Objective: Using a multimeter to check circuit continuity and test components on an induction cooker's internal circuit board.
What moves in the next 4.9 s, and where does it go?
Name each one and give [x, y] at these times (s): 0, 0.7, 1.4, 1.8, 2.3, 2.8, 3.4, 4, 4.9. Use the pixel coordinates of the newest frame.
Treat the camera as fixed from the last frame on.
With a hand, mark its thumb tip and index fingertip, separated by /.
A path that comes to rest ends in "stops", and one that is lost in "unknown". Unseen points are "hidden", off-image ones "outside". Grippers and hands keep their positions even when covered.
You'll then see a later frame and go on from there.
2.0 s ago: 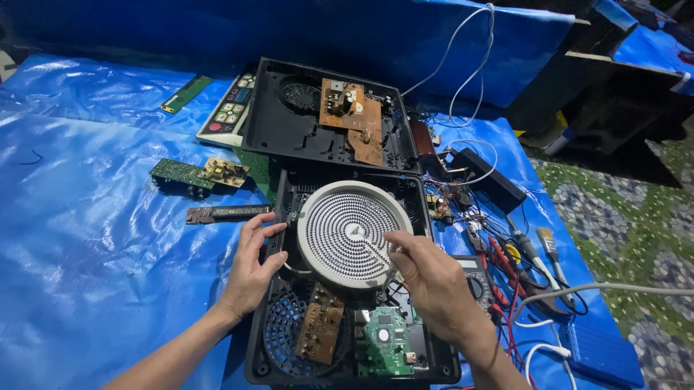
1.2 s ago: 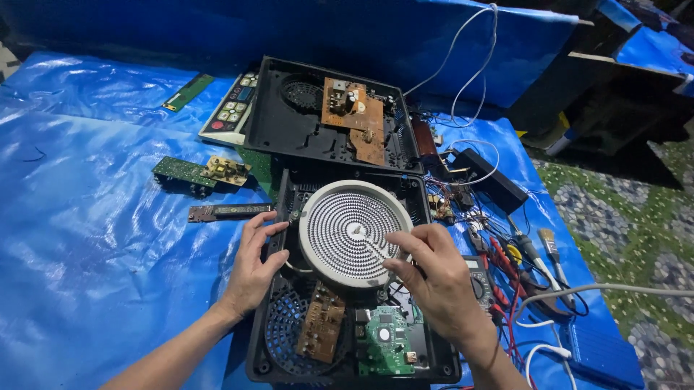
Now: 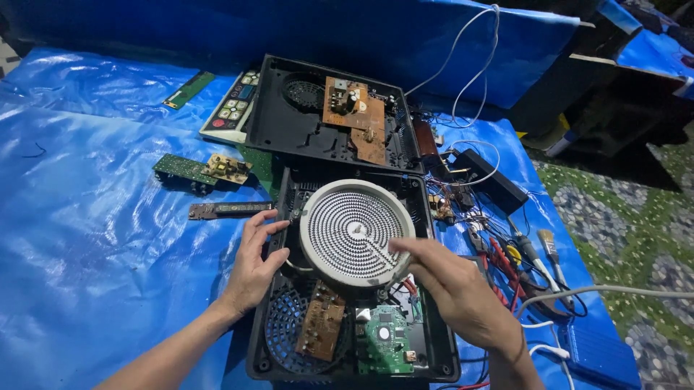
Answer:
small screwdriver: [402, 270] [408, 272] [407, 271] [396, 265] [398, 270] [395, 271] [400, 265] [408, 156] [307, 177]
left hand: [286, 252]/[288, 225] [286, 252]/[289, 225] [285, 252]/[289, 226] [283, 252]/[287, 227] [283, 251]/[287, 227] [282, 254]/[288, 228] [281, 252]/[286, 228] [284, 249]/[289, 224] [292, 217]/[285, 210]
right hand: [411, 268]/[390, 243] [417, 280]/[391, 249] [413, 272]/[391, 247] [383, 265]/[378, 241] [401, 262]/[392, 257] [400, 261]/[389, 257] [405, 253]/[397, 255] [420, 129]/[419, 132] [308, 161]/[308, 161]

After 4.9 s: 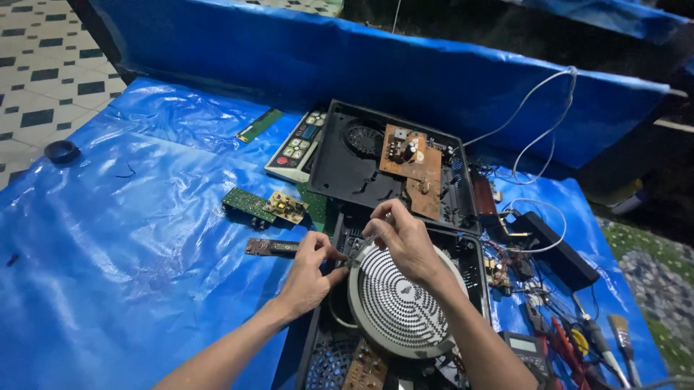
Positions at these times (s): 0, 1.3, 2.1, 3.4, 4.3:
small screwdriver: [370, 237] [336, 240] [348, 236] [344, 237] [341, 240]
right hand: [373, 221]/[372, 221] [334, 210]/[340, 244] [354, 203]/[342, 205] [350, 203]/[339, 204] [349, 216]/[339, 220]

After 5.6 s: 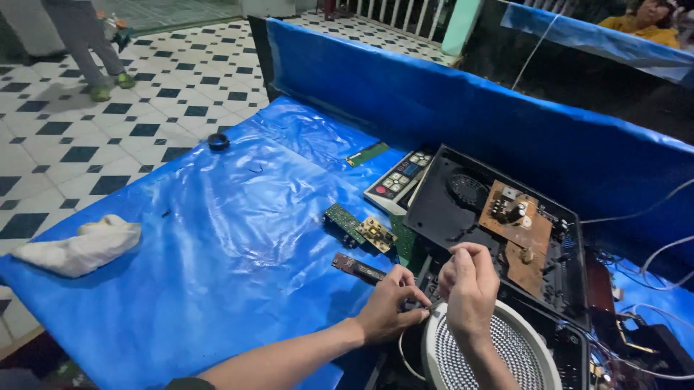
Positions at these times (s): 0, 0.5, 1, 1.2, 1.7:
small screwdriver: [440, 286] [425, 278] [428, 282] [434, 283] [434, 285]
right hand: [462, 252]/[452, 252] [436, 253]/[427, 256] [438, 256]/[433, 273] [450, 248]/[432, 263] [441, 247]/[438, 275]

